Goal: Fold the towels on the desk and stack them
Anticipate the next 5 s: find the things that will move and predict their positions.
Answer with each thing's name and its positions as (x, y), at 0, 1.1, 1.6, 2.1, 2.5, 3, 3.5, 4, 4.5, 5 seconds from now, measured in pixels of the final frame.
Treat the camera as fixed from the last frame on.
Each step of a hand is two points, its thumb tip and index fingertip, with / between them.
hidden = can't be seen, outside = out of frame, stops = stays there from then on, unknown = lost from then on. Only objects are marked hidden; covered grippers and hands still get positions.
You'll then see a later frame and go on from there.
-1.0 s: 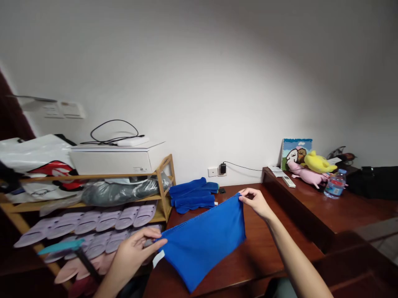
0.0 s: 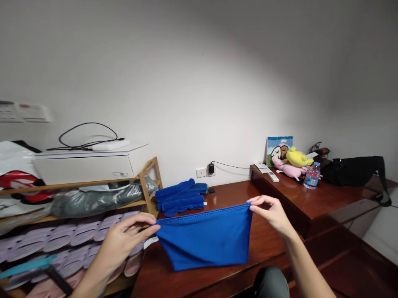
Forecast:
small square blue towel: (206, 238) (214, 242) stops
left hand: (159, 227)/(151, 226) (192, 212)/(190, 215) (197, 213)/(200, 212) (205, 219)/(205, 212) (206, 217)/(207, 210) (207, 220)/(208, 214) (195, 243)/(193, 232) (200, 259)/(198, 245) (206, 262)/(204, 246) (211, 243)/(211, 231)
right hand: (250, 208)/(252, 208) (227, 203)/(228, 205) (221, 207)/(217, 204) (223, 209)/(224, 203) (211, 213)/(211, 206) (221, 214)/(222, 206) (229, 226)/(230, 218) (232, 242)/(234, 231) (222, 249)/(225, 236) (216, 239)/(218, 229)

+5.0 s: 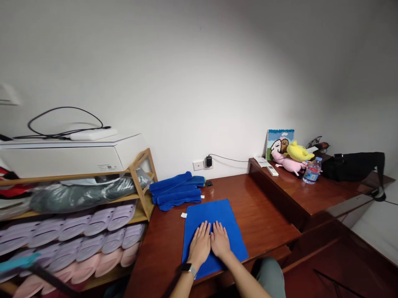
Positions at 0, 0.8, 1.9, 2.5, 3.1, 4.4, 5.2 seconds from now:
left hand: (207, 237)/(208, 226) (206, 217)/(206, 209) (200, 223)/(200, 213) (195, 238)/(192, 226) (203, 255)/(203, 239) (200, 228)/(199, 217) (203, 214)/(202, 207)
right hand: (213, 234)/(215, 223) (209, 214)/(209, 206) (221, 216)/(224, 208) (228, 228)/(231, 219) (231, 238)/(233, 226) (216, 216)/(218, 208) (215, 212)/(217, 205)

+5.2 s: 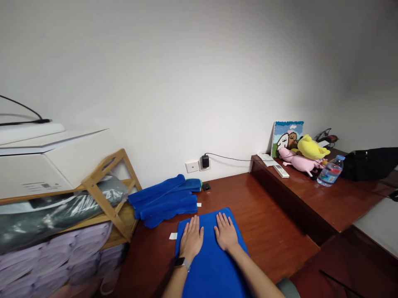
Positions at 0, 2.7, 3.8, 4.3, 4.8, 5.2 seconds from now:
long blue towel: (169, 208) (169, 208) (120, 189) outside (177, 291) outside
left hand: (201, 227)/(198, 216) (143, 264)/(143, 255) (143, 266)/(140, 255) unknown
right hand: (215, 224)/(217, 214) (215, 216)/(210, 215) (141, 159)/(147, 159) (160, 164)/(172, 167) (323, 158)/(312, 157) outside/(388, 178)

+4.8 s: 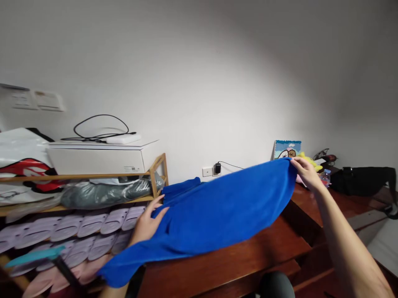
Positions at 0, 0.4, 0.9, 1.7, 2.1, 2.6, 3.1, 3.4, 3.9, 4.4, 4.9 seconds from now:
long blue towel: (211, 214) (227, 206) (213, 248) (220, 240) (221, 243) stops
left hand: (169, 207)/(166, 200) (148, 203)/(145, 201) unknown
right hand: (290, 160)/(288, 162) (331, 175)/(325, 173) (286, 196)/(284, 197) (259, 209)/(258, 208) (250, 214)/(250, 209) (199, 225)/(200, 216) (248, 218)/(250, 212) (224, 218)/(224, 210) (258, 215)/(261, 209) (208, 226)/(208, 216) (249, 216)/(250, 210)

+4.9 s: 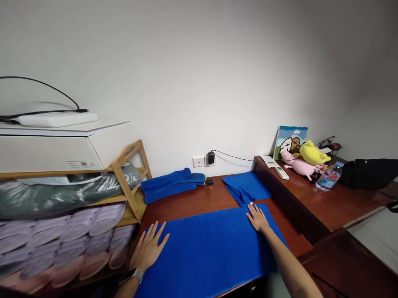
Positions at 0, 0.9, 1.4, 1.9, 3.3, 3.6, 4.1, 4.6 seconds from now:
left hand: (167, 235)/(163, 222) (165, 236)/(162, 223) (162, 241)/(163, 227) (159, 245)/(164, 236) (165, 234)/(162, 221) (169, 233)/(166, 221) (160, 266)/(160, 247) (161, 267)/(162, 248)
right hand: (245, 212)/(246, 204) (228, 198)/(228, 192) (226, 183)/(225, 181) (223, 182)/(223, 177) (251, 212)/(253, 204) (247, 210)/(249, 203) (223, 236)/(223, 224) (253, 230)/(255, 220)

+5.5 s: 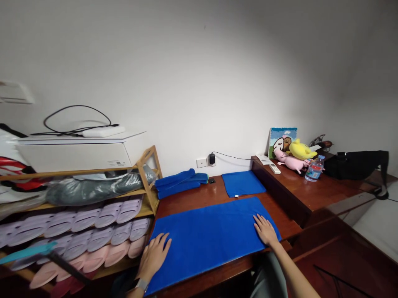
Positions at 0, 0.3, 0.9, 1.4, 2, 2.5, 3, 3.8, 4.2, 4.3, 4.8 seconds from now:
left hand: (168, 241)/(168, 234) (171, 225)/(171, 218) (172, 228)/(170, 218) (173, 229)/(171, 218) (172, 228)/(170, 218) (207, 237)/(208, 225) (162, 252)/(160, 238) (166, 246)/(166, 233) (166, 244)/(165, 232) (168, 235)/(167, 224) (171, 228)/(169, 217)
right hand: (254, 224)/(254, 217) (238, 212)/(237, 206) (257, 205)/(260, 200) (204, 216)/(204, 208) (256, 205)/(259, 199) (214, 233)/(213, 222) (261, 220)/(263, 212) (251, 221)/(251, 212) (265, 224)/(267, 216) (255, 215)/(256, 209) (252, 204)/(253, 198)

